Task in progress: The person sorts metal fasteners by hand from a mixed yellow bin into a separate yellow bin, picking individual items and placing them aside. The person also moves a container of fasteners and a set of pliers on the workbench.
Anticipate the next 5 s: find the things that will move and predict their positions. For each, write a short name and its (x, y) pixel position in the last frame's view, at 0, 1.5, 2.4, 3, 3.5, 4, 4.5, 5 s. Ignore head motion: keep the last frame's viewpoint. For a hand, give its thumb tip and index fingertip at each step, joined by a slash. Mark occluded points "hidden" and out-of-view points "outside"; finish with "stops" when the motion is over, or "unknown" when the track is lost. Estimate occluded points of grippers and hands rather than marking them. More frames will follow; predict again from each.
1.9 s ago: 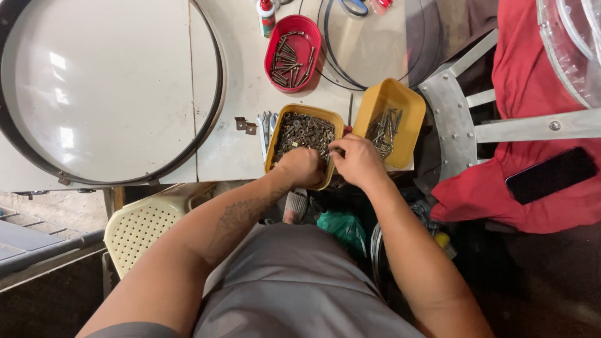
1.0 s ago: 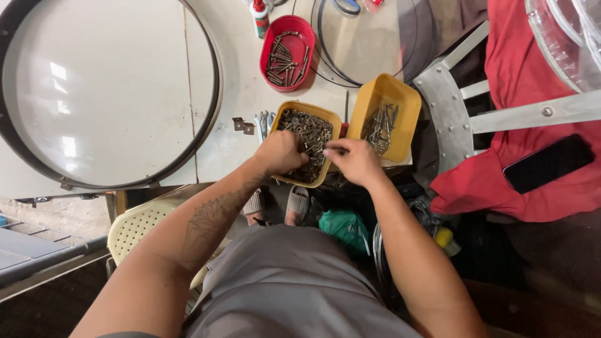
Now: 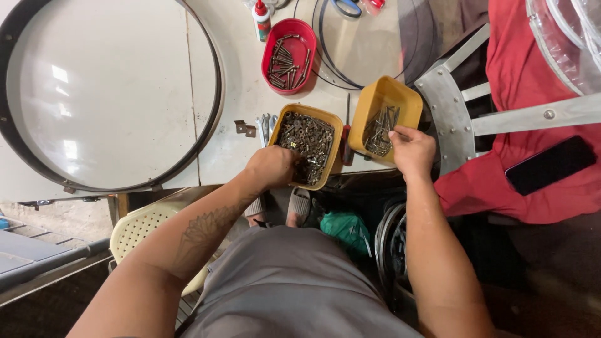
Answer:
small silver bolt: hidden hidden hidden (294, 145) (389, 120) hidden hidden hidden
left hand: (291, 166)/(291, 162) (266, 154)/(267, 151) (253, 157)/(253, 151) (251, 155)/(250, 148) (247, 154)/(253, 149) (300, 139)/(306, 124) (285, 158)/(288, 149) (274, 168)/(275, 163)
right hand: (388, 133)/(395, 128) (308, 133)/(312, 131) (284, 141)/(280, 134) (300, 144)/(296, 141) (385, 126)/(391, 120) (369, 127)/(373, 120) (319, 128)/(321, 133) (318, 128)/(320, 134)

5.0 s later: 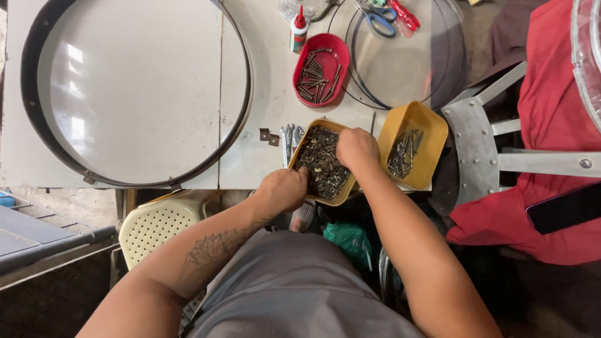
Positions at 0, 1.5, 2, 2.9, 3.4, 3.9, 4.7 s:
left hand: (297, 181)/(298, 177) (316, 170)/(321, 158) (291, 191)/(295, 186) (290, 179)/(285, 179) (291, 177)/(283, 183) stops
right hand: (346, 147)/(345, 152) (401, 148)/(406, 147) (350, 185)/(356, 193) (328, 176)/(332, 171) (315, 184)/(314, 163) (317, 159)/(314, 138) (324, 162)/(321, 155)

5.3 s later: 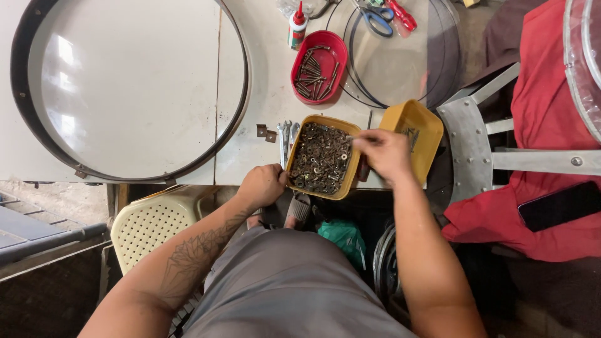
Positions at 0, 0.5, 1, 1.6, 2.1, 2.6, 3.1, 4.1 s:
small silver bolt: (350, 139) (400, 145) hidden hidden hidden hidden hidden hidden
right hand: (355, 143)/(360, 136) (397, 146)/(403, 139) (292, 165)/(310, 156) (293, 171)/(296, 161) (304, 162)/(302, 147) (322, 162)/(329, 145) (309, 176)/(309, 157) (324, 169)/(322, 153)

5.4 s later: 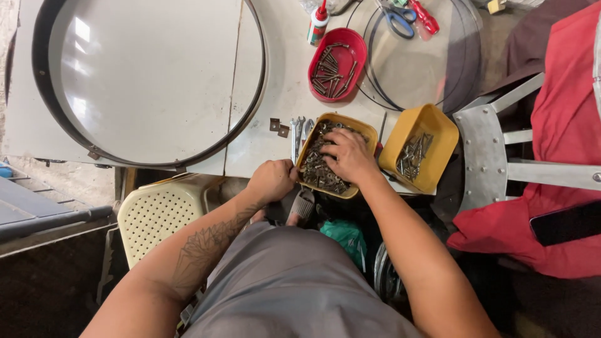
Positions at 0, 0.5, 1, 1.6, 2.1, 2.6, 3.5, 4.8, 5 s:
right hand: (325, 161)/(322, 153) (315, 172)/(313, 164) (331, 158)/(328, 151) (331, 166)/(323, 153) (317, 161)/(314, 144) (320, 182)/(319, 163) (314, 184)/(315, 167) (320, 187)/(320, 170) (321, 185)/(322, 166)

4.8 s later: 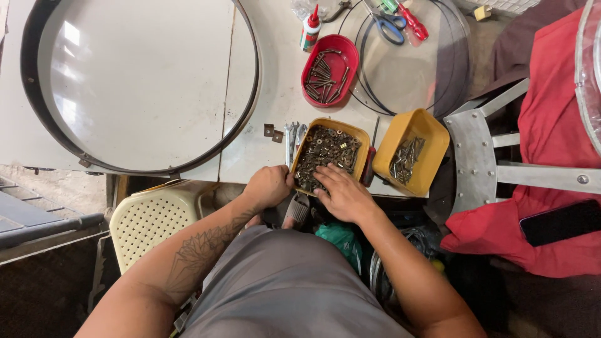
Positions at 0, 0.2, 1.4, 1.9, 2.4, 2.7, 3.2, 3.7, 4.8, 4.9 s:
right hand: (314, 191)/(314, 174) (315, 189)/(315, 170) (306, 183)/(305, 166) (313, 174)/(330, 156) (308, 165)/(320, 149) (305, 159)/(324, 144) (305, 165)/(316, 150) (300, 166)/(312, 146) (324, 168)/(334, 156) (335, 164)/(336, 155)

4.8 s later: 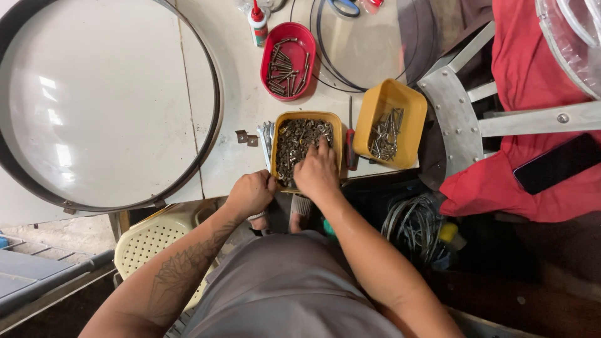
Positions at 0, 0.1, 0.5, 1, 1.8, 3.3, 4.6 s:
thin metal screw: hidden hidden hidden (313, 147) (363, 122) hidden hidden
left hand: (273, 179)/(265, 186) (273, 179)/(266, 186) (273, 179)/(266, 187) (275, 179)/(267, 187) (275, 179)/(268, 187) (328, 176)/(331, 164) (304, 170)/(314, 157)
right hand: (301, 163)/(309, 148) (312, 157)/(312, 147) (319, 142)/(319, 145) (315, 148)/(318, 147) (363, 131)/(373, 112) (360, 165)/(351, 152) (357, 204)/(339, 185)

